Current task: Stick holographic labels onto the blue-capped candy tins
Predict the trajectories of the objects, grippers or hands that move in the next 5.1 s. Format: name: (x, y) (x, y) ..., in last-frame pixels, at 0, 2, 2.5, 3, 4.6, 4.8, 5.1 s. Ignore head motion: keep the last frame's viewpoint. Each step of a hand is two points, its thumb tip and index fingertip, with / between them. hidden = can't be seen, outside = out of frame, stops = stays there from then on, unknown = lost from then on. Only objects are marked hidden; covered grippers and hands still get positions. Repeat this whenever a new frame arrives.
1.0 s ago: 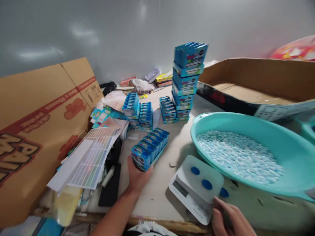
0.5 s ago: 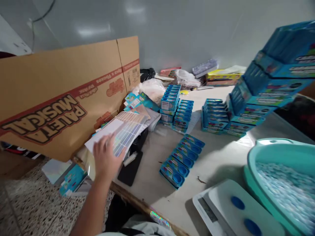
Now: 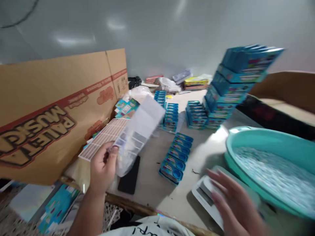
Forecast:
partly used holographic label sheet: (138, 134) hidden (231, 199) (157, 202) hidden (159, 187) (159, 187)
holographic label strip: hidden hidden hidden (159, 160) hidden (170, 193) (180, 153)

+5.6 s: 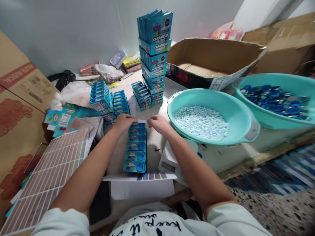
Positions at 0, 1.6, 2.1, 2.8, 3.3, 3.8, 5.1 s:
partly used holographic label sheet: (140, 178) (140, 178) (145, 187) (135, 194) (135, 194) (139, 187) (139, 187)
holographic label strip: hidden hidden hidden hidden (144, 215) (142, 131) (138, 131)
left hand: (138, 120)/(136, 121) (139, 124)/(136, 121) (138, 194)/(141, 198) (138, 189)/(140, 185) (141, 217)/(145, 225) (142, 124)/(136, 125) (132, 132)/(131, 123)
right hand: (148, 121)/(149, 126) (145, 125)/(155, 131) (162, 193)/(163, 196) (155, 185)/(151, 182) (157, 183)/(152, 178) (138, 130)/(137, 128) (144, 132)/(152, 134)

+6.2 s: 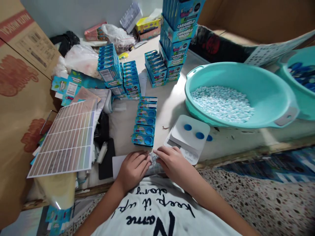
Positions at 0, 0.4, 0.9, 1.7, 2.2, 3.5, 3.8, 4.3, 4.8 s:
partly used holographic label sheet: (142, 165) (141, 166) (141, 164) (147, 159) (147, 159) (147, 159) (146, 158) (139, 167) (142, 165)
holographic label strip: hidden hidden (152, 170) (153, 106) (151, 111) (149, 113) stops
left hand: (149, 162)/(153, 158) (148, 162)/(150, 157) (152, 172)/(154, 174) (153, 102)/(146, 105) (149, 108)/(144, 106) (142, 113)/(140, 113) (135, 154)/(139, 153) (151, 161)/(156, 153) (152, 166)/(157, 166)
right hand: (159, 157)/(152, 153) (158, 155)/(152, 152) (157, 154)/(152, 152) (155, 106)/(154, 108) (154, 112)/(154, 111) (154, 113)/(163, 118) (160, 148)/(158, 146) (163, 160)/(152, 150) (165, 154)/(156, 153)

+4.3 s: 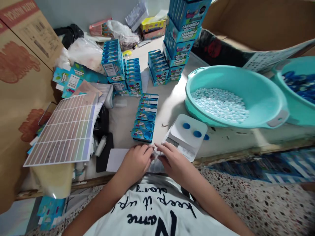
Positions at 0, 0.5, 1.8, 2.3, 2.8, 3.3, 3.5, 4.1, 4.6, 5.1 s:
partly used holographic label sheet: (138, 161) (141, 159) (148, 153) (148, 153) (143, 157) (141, 157) (140, 156) (141, 156) (145, 154) (145, 154)
holographic label strip: hidden hidden hidden hidden hidden hidden hidden (151, 166) (150, 123) (153, 123)
left hand: (150, 155)/(154, 148) (150, 160)/(155, 160) (148, 113)/(145, 116) (146, 128)/(146, 125) (151, 157)/(155, 150) (155, 152)/(154, 150) (156, 153)/(156, 150) (162, 164)/(157, 170) (153, 117)/(144, 121) (140, 116)/(138, 121)
right hand: (161, 154)/(151, 145) (164, 149)/(155, 147) (159, 116)/(153, 109) (156, 119)/(161, 107) (162, 133)/(155, 132) (156, 135)/(152, 120) (163, 137)/(154, 129) (165, 147)/(161, 143) (155, 123)/(152, 123) (158, 121)/(162, 118)

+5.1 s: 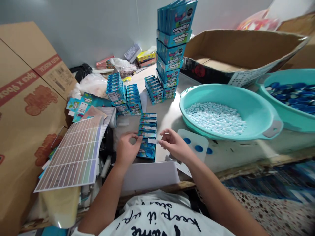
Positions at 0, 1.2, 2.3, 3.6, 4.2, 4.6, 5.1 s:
holographic label strip: (153, 141) (151, 143) (147, 143) stops
left hand: (140, 135)/(139, 141) (148, 140)/(146, 139) (158, 175)/(167, 170) (166, 183)/(168, 188) (149, 154)/(145, 157) (146, 150)/(144, 154) (146, 149)/(143, 144)
right hand: (157, 139)/(160, 136) (156, 143)/(160, 140) (172, 158)/(166, 159) (171, 166)/(160, 163) (160, 152)/(153, 148) (153, 152)/(159, 160) (152, 151)/(159, 156)

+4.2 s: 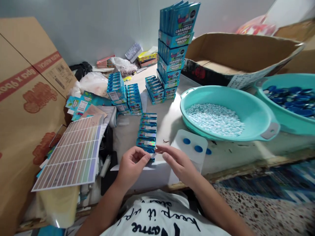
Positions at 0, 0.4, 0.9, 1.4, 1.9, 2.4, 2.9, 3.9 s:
left hand: (150, 154)/(145, 157) (147, 150)/(144, 154) (146, 149)/(143, 144) (145, 150)/(138, 150) (143, 150)/(143, 137) (158, 132)/(160, 121) (165, 133)/(165, 133) (152, 155)/(155, 150)
right hand: (161, 152)/(154, 148) (154, 152)/(160, 160) (153, 151)/(159, 156) (153, 151)/(158, 158) (152, 155)/(157, 160) (152, 157)/(166, 160) (155, 155)/(168, 159) (160, 150)/(161, 157)

